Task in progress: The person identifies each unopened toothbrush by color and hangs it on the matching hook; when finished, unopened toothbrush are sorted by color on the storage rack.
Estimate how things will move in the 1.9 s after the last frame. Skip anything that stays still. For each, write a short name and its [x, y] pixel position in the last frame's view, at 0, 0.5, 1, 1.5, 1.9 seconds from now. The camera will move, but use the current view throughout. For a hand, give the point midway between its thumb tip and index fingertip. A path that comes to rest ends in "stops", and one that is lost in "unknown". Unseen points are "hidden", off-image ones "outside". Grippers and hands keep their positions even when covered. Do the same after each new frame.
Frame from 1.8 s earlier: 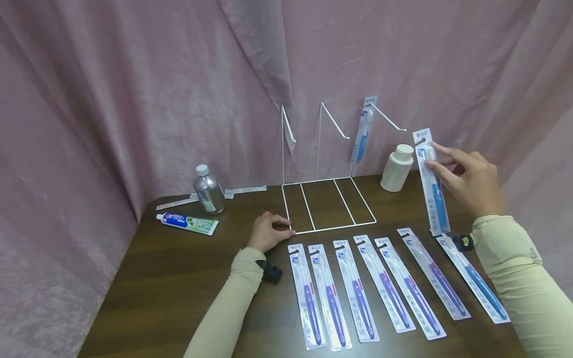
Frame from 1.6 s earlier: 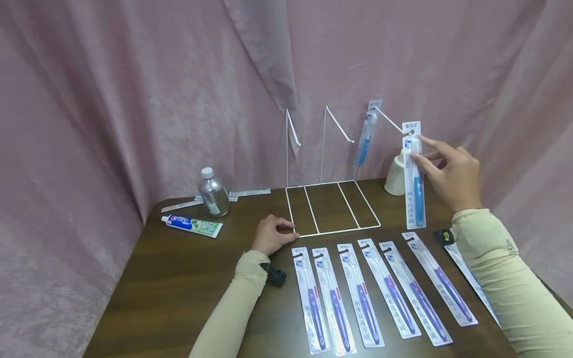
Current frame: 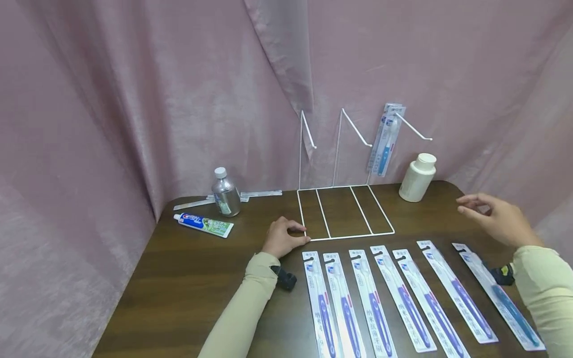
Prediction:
blue toothbrush in package: [498, 296] [498, 295] [484, 257] [439, 180] [411, 169]
right hand: [453, 206] [471, 260] [466, 225] [439, 158] [415, 148]

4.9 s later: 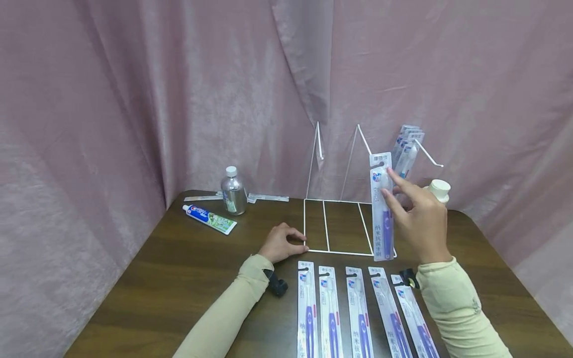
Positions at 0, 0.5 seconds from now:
purple toothbrush in package: [382, 207] [359, 176]
right hand: [382, 181] [363, 159]

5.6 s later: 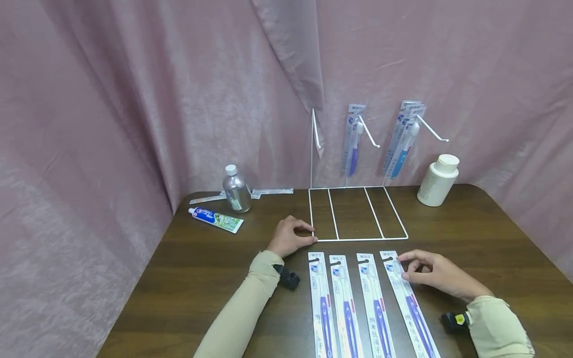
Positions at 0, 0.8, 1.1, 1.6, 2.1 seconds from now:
purple toothbrush in package: [411, 305] [413, 297] [408, 241] [377, 190] [357, 158]
right hand: [398, 265] [395, 257] [404, 215] [379, 166] [362, 139]

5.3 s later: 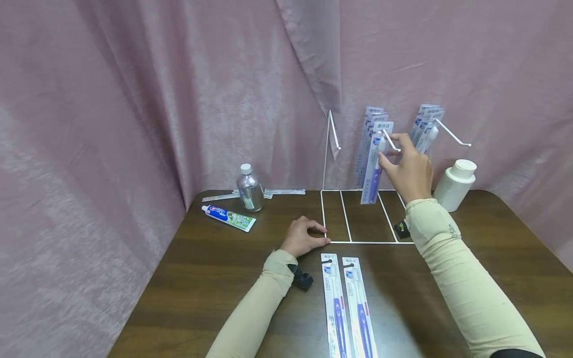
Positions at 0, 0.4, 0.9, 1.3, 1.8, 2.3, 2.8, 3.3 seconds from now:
purple toothbrush in package: [360, 311] [360, 311] [360, 311] [360, 313] [382, 289] [423, 199] [390, 183] [379, 169]
right hand: [382, 145] [386, 161] [351, 264] [351, 276] [370, 250] [415, 176] [391, 160] [387, 152]

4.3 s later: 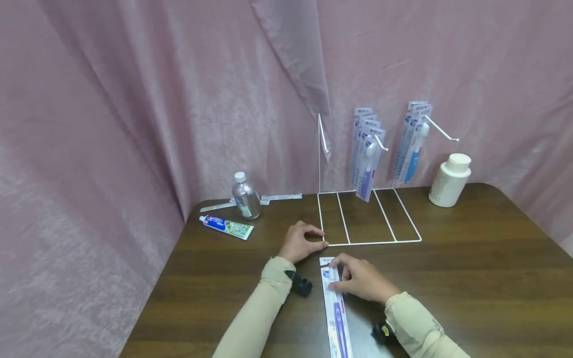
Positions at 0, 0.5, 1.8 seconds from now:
purple toothbrush in package: [336, 310] [345, 305] [377, 183]
right hand: [327, 276] [340, 268] [378, 161]

